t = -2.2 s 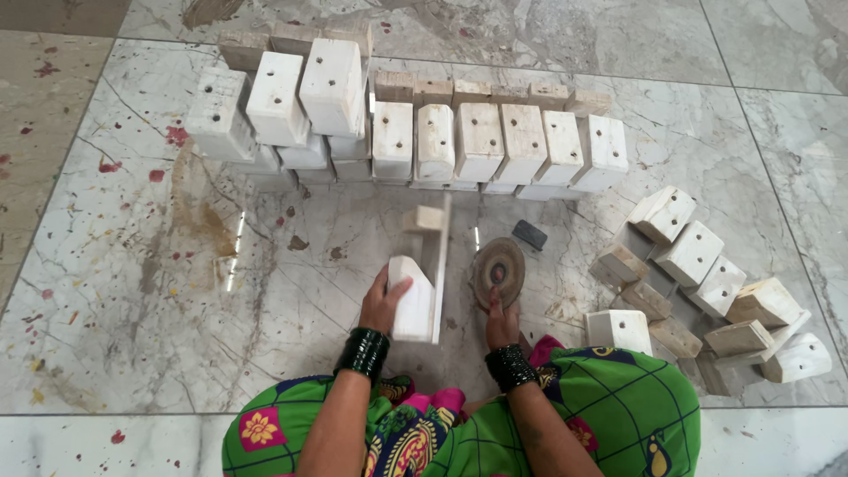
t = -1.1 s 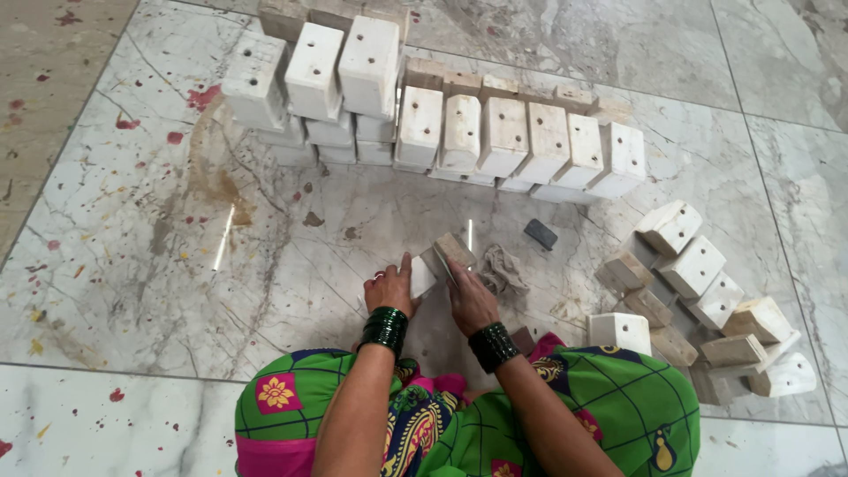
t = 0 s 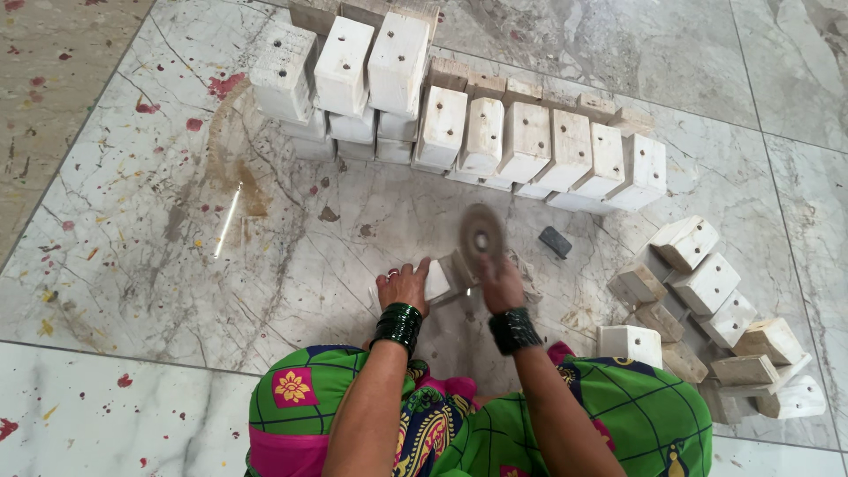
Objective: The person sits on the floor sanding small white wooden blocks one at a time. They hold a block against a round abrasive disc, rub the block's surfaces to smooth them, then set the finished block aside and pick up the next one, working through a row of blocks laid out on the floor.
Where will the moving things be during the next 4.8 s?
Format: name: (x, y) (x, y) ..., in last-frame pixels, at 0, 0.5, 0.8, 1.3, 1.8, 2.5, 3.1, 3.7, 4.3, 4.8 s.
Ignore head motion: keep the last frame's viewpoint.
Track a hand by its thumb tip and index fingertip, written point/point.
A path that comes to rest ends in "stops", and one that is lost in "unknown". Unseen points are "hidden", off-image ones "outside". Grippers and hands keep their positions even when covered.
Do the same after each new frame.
white wooden block piece with brown end block: (433, 281) (432, 278) (429, 279) (431, 275) (430, 276) (430, 275) (432, 276) (424, 276) (419, 274) (417, 273)
round brown abrasive disc: (481, 240) (459, 272) (459, 260) (461, 275) (452, 254) (460, 259) (463, 263) (495, 267) (483, 273) (476, 271)
left hand: (421, 303)/(427, 253) (413, 290)/(418, 255) (418, 288)/(414, 259) (422, 287)/(417, 260) (421, 283)/(418, 255) (420, 288)/(418, 256) (420, 293)/(420, 255) (409, 337)/(409, 261) (408, 336)/(406, 259) (407, 331)/(404, 253)
right hand: (477, 246)/(479, 244) (461, 291)/(466, 256) (453, 268)/(459, 249) (462, 284)/(468, 260) (449, 253)/(457, 238) (460, 268)/(466, 242) (464, 277)/(468, 249) (491, 272)/(490, 279) (477, 278)/(480, 262) (467, 280)/(475, 261)

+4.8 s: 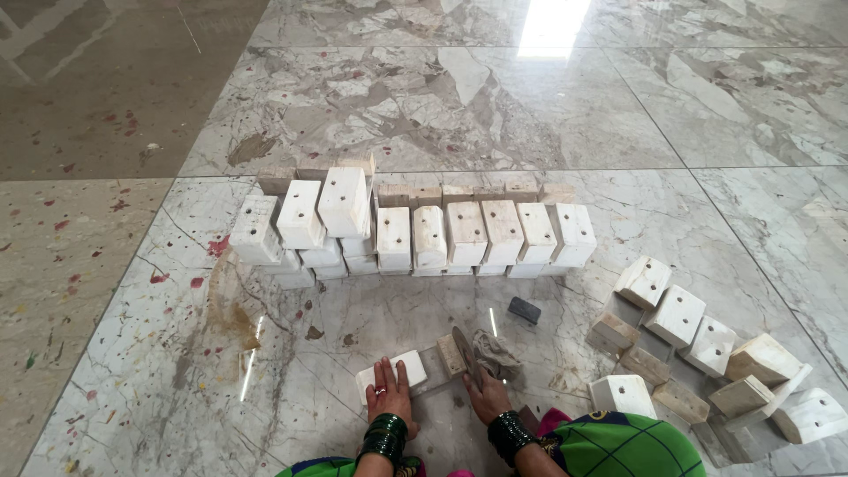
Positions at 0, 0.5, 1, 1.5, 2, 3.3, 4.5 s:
white wooden block piece with brown end block: (413, 368) (411, 369) (415, 385) (416, 382) (420, 383) (405, 395) (398, 394)
round brown abrasive disc: (465, 354) (465, 363) (467, 360) (456, 365) (459, 371) (446, 375) (433, 380)
left hand: (416, 432)/(397, 352) (417, 402)/(398, 348) (398, 386)/(413, 357) (399, 377)/(413, 352) (406, 372)/(421, 347) (383, 400)/(404, 363) (374, 407)/(397, 367)
right hand: (457, 365)/(463, 344) (454, 385)/(459, 365) (487, 361)/(484, 350) (470, 367)/(468, 365) (467, 369)/(465, 367) (459, 381)/(460, 378) (446, 386)/(449, 380)

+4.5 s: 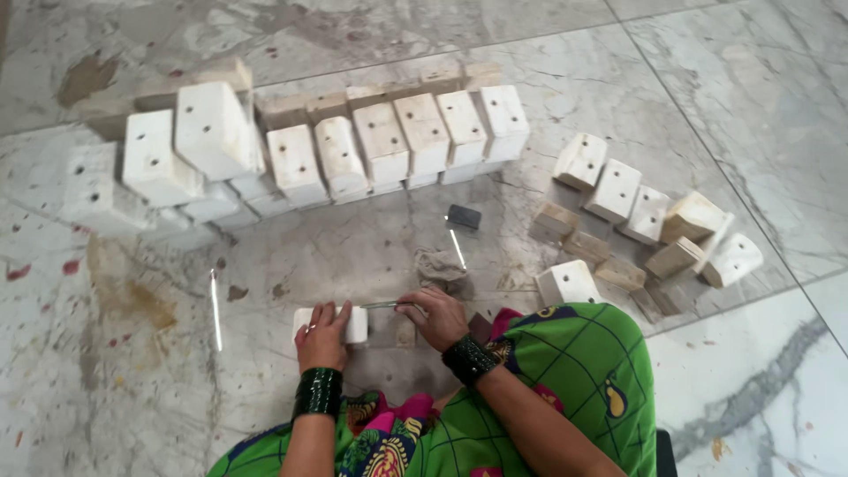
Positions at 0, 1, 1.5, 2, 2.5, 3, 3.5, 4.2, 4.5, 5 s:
white wooden block piece with brown end block: (356, 325) (369, 313) (378, 315) (387, 319) (387, 321) (380, 317) (384, 316) (385, 327) stops
round brown abrasive disc: (387, 305) (437, 263) (431, 273) (410, 288) (412, 286) (429, 266) (395, 288) (419, 278) stops
left hand: (336, 343)/(349, 299) (364, 336)/(352, 297) (403, 345)/(348, 301) (406, 353)/(356, 304) (405, 352)/(358, 305) (387, 352)/(355, 299) (390, 353)/(362, 295) (375, 360)/(372, 302) (378, 362)/(370, 303) (376, 354)/(369, 299)
right hand: (401, 308)/(403, 301) (460, 259)/(447, 255) (448, 273)/(439, 264) (407, 299)/(409, 282) (408, 299)/(407, 285) (451, 281)/(448, 267) (418, 310)/(402, 285) (436, 291)/(434, 273) stops

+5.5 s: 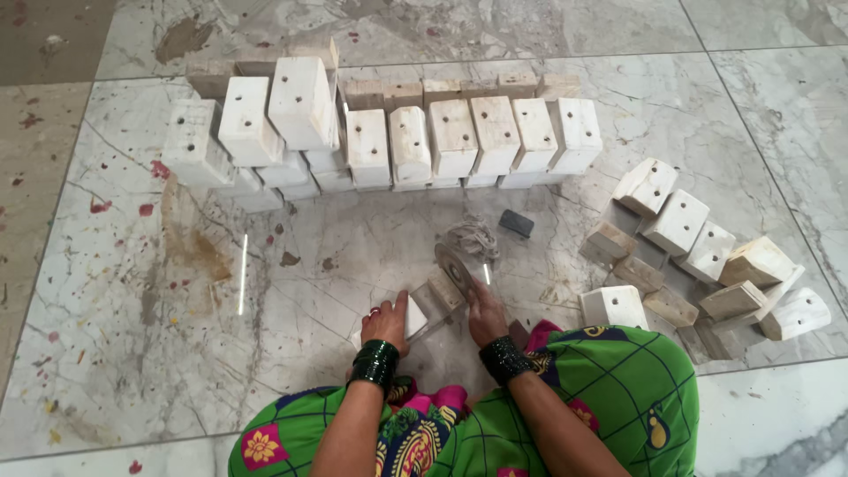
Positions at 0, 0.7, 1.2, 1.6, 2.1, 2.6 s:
left hand: (401, 340)/(403, 287) (403, 345)/(403, 287) (400, 344)/(401, 285) (408, 341)/(401, 282) (434, 334)/(385, 285) (434, 339)/(387, 286)
right hand: (471, 291)/(470, 272) (472, 292)/(472, 272) (473, 295)/(471, 276) (478, 302)/(478, 278) (457, 299)/(466, 277) (449, 302)/(453, 283)

